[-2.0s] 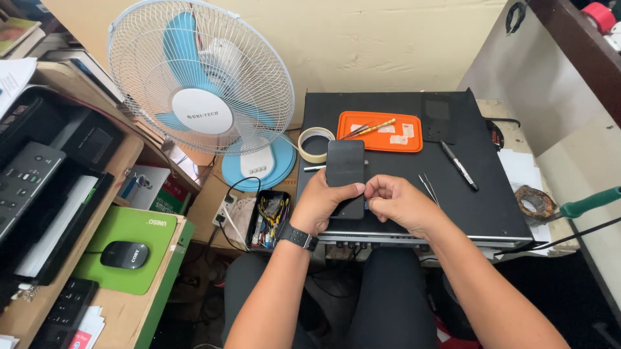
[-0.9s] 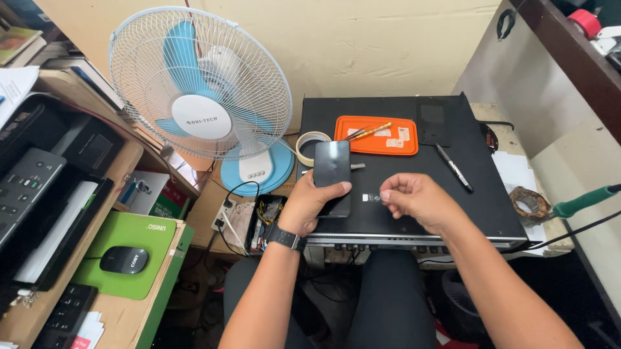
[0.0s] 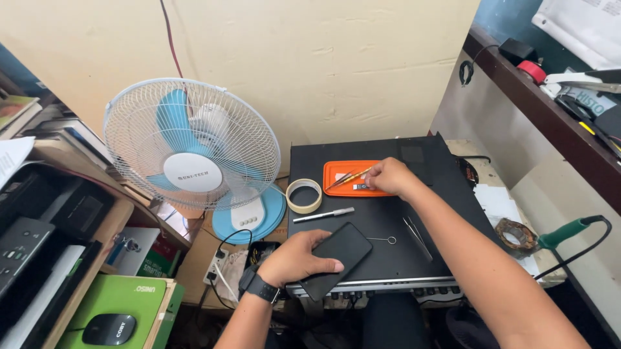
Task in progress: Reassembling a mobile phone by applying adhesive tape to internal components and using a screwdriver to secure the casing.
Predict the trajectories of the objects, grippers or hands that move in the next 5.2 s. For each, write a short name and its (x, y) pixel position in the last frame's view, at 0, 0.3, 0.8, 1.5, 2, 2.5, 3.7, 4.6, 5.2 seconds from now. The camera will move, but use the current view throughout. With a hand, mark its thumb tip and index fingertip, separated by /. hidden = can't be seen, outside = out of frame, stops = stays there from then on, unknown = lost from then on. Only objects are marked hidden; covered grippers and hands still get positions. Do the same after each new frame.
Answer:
black smartphone: (338, 259) (336, 254) (337, 245) stops
left hand: (341, 266)/(329, 233) (337, 260)/(327, 228) (337, 274)/(325, 227) (321, 224)/(318, 210) (310, 206)/(307, 205) (308, 206)/(307, 208) (310, 209)/(309, 209) stops
right hand: (370, 181)/(365, 185) (368, 185)/(365, 183) (362, 174)/(359, 172) (345, 201)/(339, 200) (355, 177)/(346, 174) (351, 175)/(343, 174) (372, 188)/(362, 188) (358, 196)/(356, 188) (364, 188)/(355, 184)

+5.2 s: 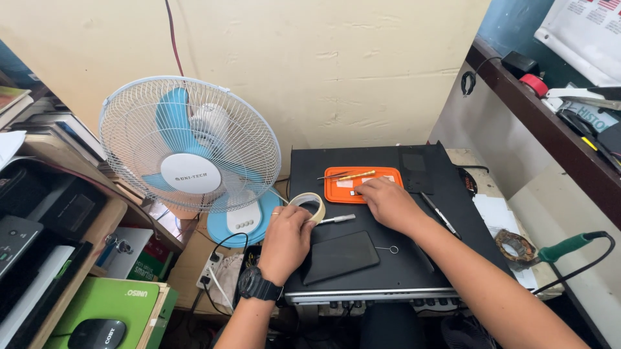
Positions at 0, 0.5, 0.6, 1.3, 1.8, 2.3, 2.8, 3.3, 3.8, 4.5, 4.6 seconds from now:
roll of masking tape: (307, 207) (300, 189) (306, 180) (320, 180) (321, 181) (311, 181) (318, 263) (324, 292) outside outside outside
left hand: (312, 221)/(311, 221) (317, 199)/(323, 183) (326, 199)/(331, 197) (343, 198)/(345, 195) (343, 198)/(344, 198) (326, 197)/(343, 172) (312, 283)/(292, 235) (331, 328)/(333, 312) outside outside outside
right hand: (366, 197)/(357, 193) (370, 195)/(359, 192) (369, 196)/(359, 192) (362, 199)/(359, 200) (367, 194)/(357, 193) (373, 187)/(361, 180) (358, 262)/(351, 252) (341, 322)/(341, 292) outside outside outside

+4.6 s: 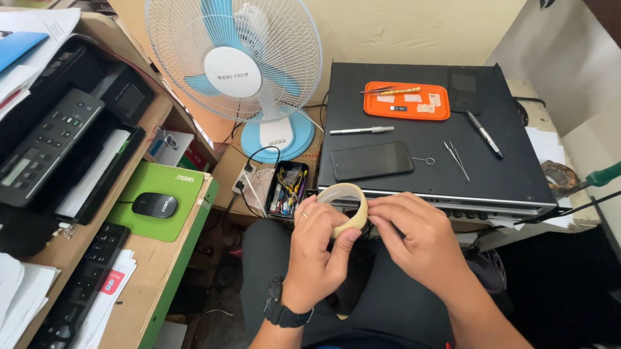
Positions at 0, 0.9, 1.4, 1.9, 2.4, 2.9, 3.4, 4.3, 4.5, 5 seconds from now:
roll of masking tape: (342, 208) (339, 213) (339, 214) (340, 215) (338, 218) (342, 213) (342, 220) (332, 224) (331, 218) (339, 200)
strip of masking tape: hidden hidden hidden hidden hidden (381, 198) (366, 206) (374, 208) (378, 210) (372, 211)
left hand: (353, 230)/(349, 230) (348, 230)/(344, 231) (348, 227)/(341, 232) (341, 224)/(338, 231) (339, 224)/(339, 227) (329, 222)/(334, 222) (356, 225)/(347, 212) (328, 198)/(333, 208) (333, 189)/(337, 200) (355, 166)/(348, 184)
right hand: (372, 215)/(366, 212) (372, 219)/(369, 221) (372, 214)/(369, 219) (362, 217)/(362, 209) (371, 211)/(366, 215) (398, 190)/(393, 200) (381, 201)/(374, 207) (397, 202)/(388, 187) (401, 206)/(387, 202) (390, 214)/(399, 180)

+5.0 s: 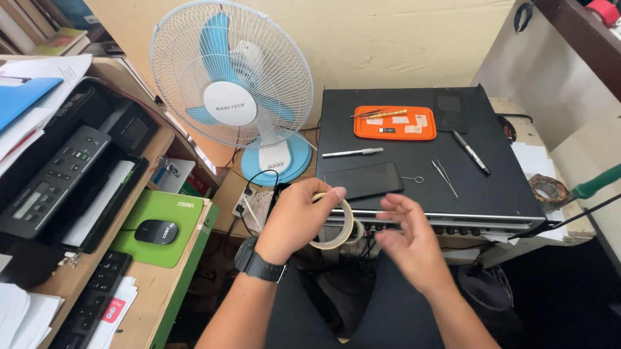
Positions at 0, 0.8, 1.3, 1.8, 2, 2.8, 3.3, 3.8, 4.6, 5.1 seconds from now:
roll of masking tape: (328, 221) (330, 229) (328, 230) (331, 225) (332, 225) (345, 220) (335, 225) (336, 131) stops
strip of masking tape: (360, 231) (368, 232) (360, 234) (364, 227) (363, 224) (375, 218) (376, 218) (395, 192) (405, 140) (403, 113)
left hand: (341, 189)/(337, 205) (349, 198)/(342, 214) (343, 196)/(334, 219) (343, 190)/(340, 207) (343, 191)/(341, 206) (357, 188)/(357, 197) (346, 193)/(351, 199) (342, 133)/(345, 124) (408, 147)/(399, 126) (390, 111)/(394, 111)
right hand: (380, 233)/(388, 199) (360, 236)/(352, 221) (362, 238)/(361, 234) (361, 235)/(360, 218) (364, 230)/(359, 224) (372, 225)/(368, 224) (372, 211)/(372, 206) (405, 192)/(397, 175) (410, 142)/(402, 103) (415, 113)/(409, 106)

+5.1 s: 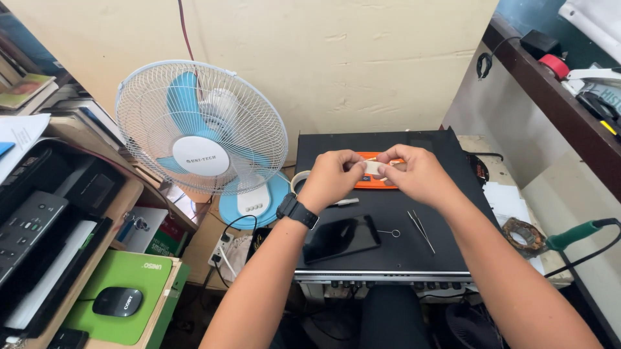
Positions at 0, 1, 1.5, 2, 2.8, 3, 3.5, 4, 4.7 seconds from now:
strip of masking tape: (374, 169) (365, 174) (363, 179) stops
left hand: (361, 167)/(365, 165) (354, 170)/(351, 171) (350, 175)/(345, 178) (349, 176)/(344, 178) (347, 177)/(346, 174) (344, 174)/(344, 170) (360, 196)/(360, 180) (357, 193)/(356, 181) (360, 194)/(357, 185)
right hand: (384, 171)/(379, 162) (379, 174)/(380, 164) (375, 178)/(377, 167) (374, 179)/(379, 165) (372, 180)/(378, 171) (374, 180)/(376, 173) (366, 191)/(366, 179) (373, 189)/(371, 182) (374, 192)/(370, 186)

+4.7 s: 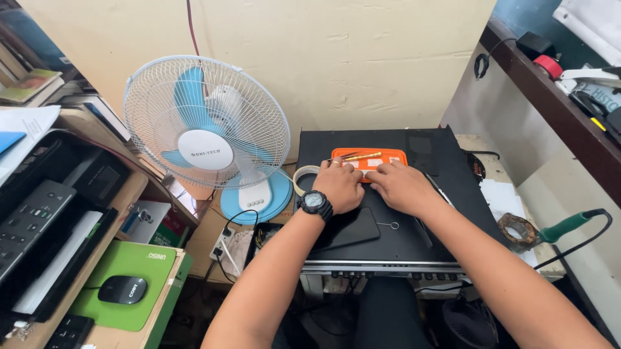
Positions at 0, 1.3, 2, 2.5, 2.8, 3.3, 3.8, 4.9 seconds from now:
roll of masking tape: (308, 180) (308, 180) (308, 180) (310, 184) (308, 185) (334, 215) (332, 208) (372, 164)
left hand: (360, 187)/(356, 179) (360, 183)/(348, 179) (268, 240)/(275, 239) (257, 286)/(262, 287) (274, 265)/(280, 267) (303, 250)/(309, 246) (379, 244)/(374, 227) (315, 244)/(317, 239)
right hand: (373, 185)/(369, 180) (371, 187)/(377, 179) (347, 208)/(341, 199) (315, 204)/(303, 186) (316, 200)/(305, 191) (347, 237)/(335, 231) (339, 246)/(332, 228) (380, 181)/(370, 174)

